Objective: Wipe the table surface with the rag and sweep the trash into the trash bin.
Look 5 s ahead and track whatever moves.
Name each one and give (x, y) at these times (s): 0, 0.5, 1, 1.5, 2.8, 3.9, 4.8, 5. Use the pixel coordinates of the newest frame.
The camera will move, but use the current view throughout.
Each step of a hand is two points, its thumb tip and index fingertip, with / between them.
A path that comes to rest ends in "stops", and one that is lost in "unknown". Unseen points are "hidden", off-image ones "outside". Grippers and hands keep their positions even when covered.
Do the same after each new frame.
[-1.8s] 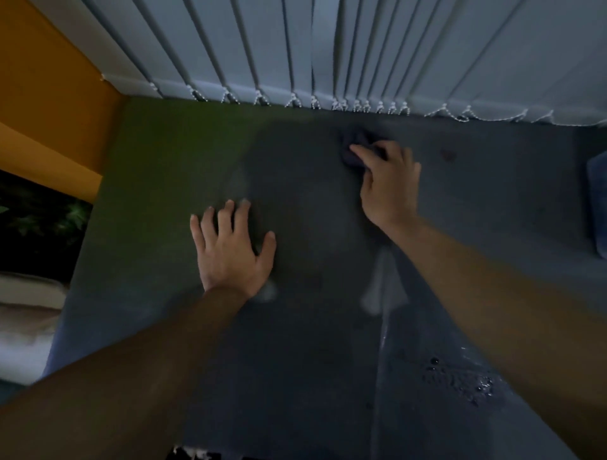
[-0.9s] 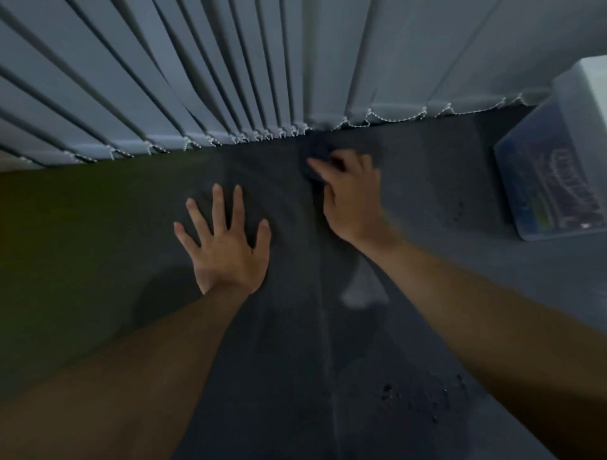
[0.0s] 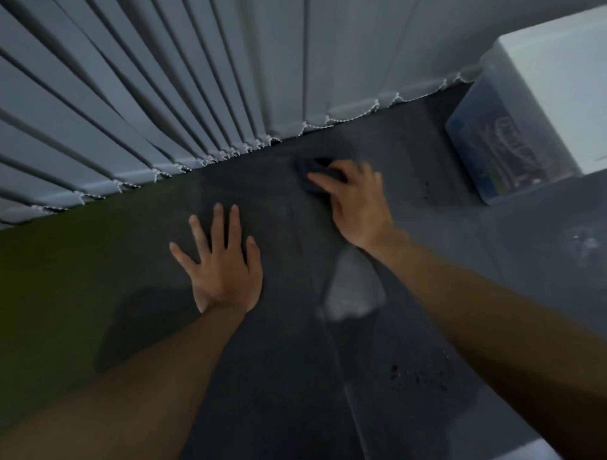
dark gray-blue rag: (318, 174) (423, 167) (396, 163) (368, 138) (394, 249) (364, 411) (471, 379) (437, 381)
left hand: (248, 238)/(228, 208) (320, 209)/(304, 170) (340, 201)/(320, 164) (339, 201)/(319, 163) (298, 294)/(294, 254) (282, 383)/(281, 343) (361, 365)/(357, 320) (372, 335)/(372, 295)
right hand: (339, 192)/(317, 173) (420, 201)/(419, 166) (400, 189)/(392, 157) (384, 161)/(365, 137) (402, 283)/(390, 248) (381, 443)/(358, 408) (466, 420)/(456, 375) (454, 412)/(439, 381)

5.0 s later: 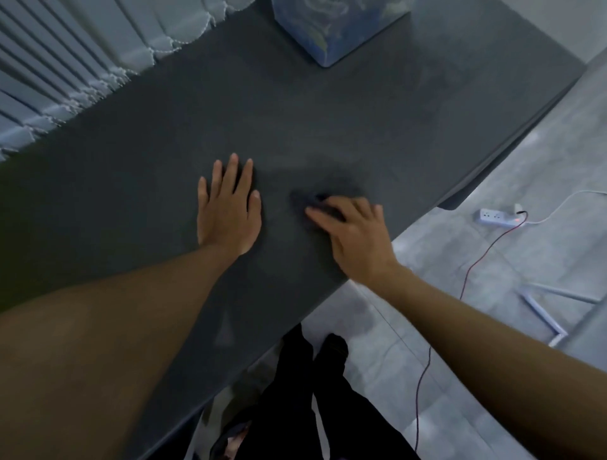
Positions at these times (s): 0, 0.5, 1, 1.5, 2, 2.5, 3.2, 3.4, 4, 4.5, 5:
dark gray-blue rag: (314, 206) (338, 143) (328, 86) (288, 116) (338, 142) (420, 147) (387, 136) (402, 104) (364, 78) (400, 44) (432, 64)
left hand: (252, 190)/(243, 160) (258, 155)/(247, 127) (256, 153)/(245, 125) (256, 153)/(245, 125) (272, 159)/(269, 134) (319, 146)/(315, 116) (333, 123)/(325, 94) (333, 122)/(323, 93) (335, 122)/(322, 94) (335, 120)/(322, 93) (336, 119)/(331, 94)
right hand: (336, 225)/(315, 206) (349, 170)/(336, 143) (335, 114)/(322, 88) (307, 135)/(284, 121) (355, 161)/(336, 142) (426, 173)/(419, 147) (396, 155)/(382, 135) (403, 129)/(393, 105) (386, 92)/(366, 78) (416, 61)/(396, 43) (436, 93)/(428, 67)

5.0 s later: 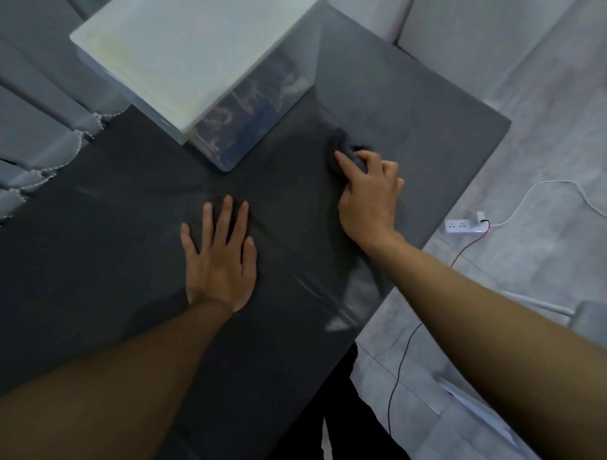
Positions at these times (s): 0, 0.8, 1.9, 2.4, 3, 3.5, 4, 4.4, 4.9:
dark gray-blue rag: (345, 153) (416, 198) (351, 140) (340, 89) (334, 98) (358, 118) (414, 146) (435, 149) (433, 105)
left hand: (248, 237)/(239, 204) (312, 189)/(294, 156) (316, 189)/(297, 154) (315, 187)/(296, 155) (313, 190)/(294, 158) (314, 188)/(299, 155) (314, 180)/(301, 153) (343, 146)/(328, 114) (345, 145)/(329, 111)
right hand: (355, 184)/(342, 154) (423, 225)/(411, 192) (370, 161)/(348, 141) (354, 109)/(336, 87) (353, 114)/(330, 104) (384, 134)/(358, 120) (439, 161)/(413, 145) (452, 173)/(427, 151) (448, 123)/(425, 100)

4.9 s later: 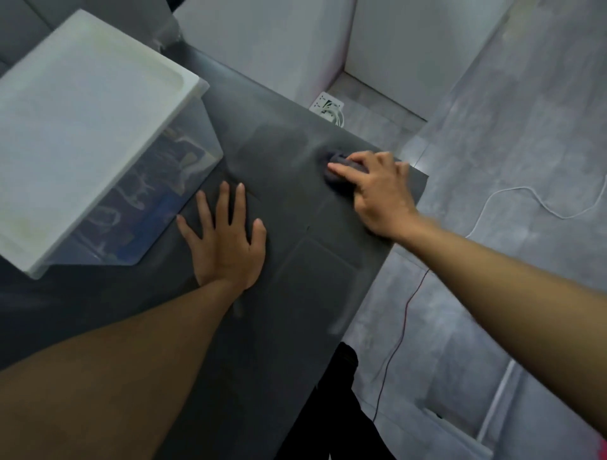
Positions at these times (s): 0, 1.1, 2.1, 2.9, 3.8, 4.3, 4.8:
dark gray-blue rag: (341, 168) (267, 117) (202, 87) (191, 79) (266, 96) (323, 138) (348, 175)
left hand: (255, 220)/(235, 186) (254, 222)/(233, 188) (256, 222)/(235, 191) (254, 223)/(234, 192) (252, 222)/(231, 188) (251, 219)/(230, 185) (266, 226)/(238, 189)
right hand: (359, 184)/(334, 162) (278, 142)/(258, 117) (213, 93)/(186, 83) (215, 83)/(186, 80) (286, 116)/(263, 98) (328, 169)/(312, 141) (354, 204)/(336, 170)

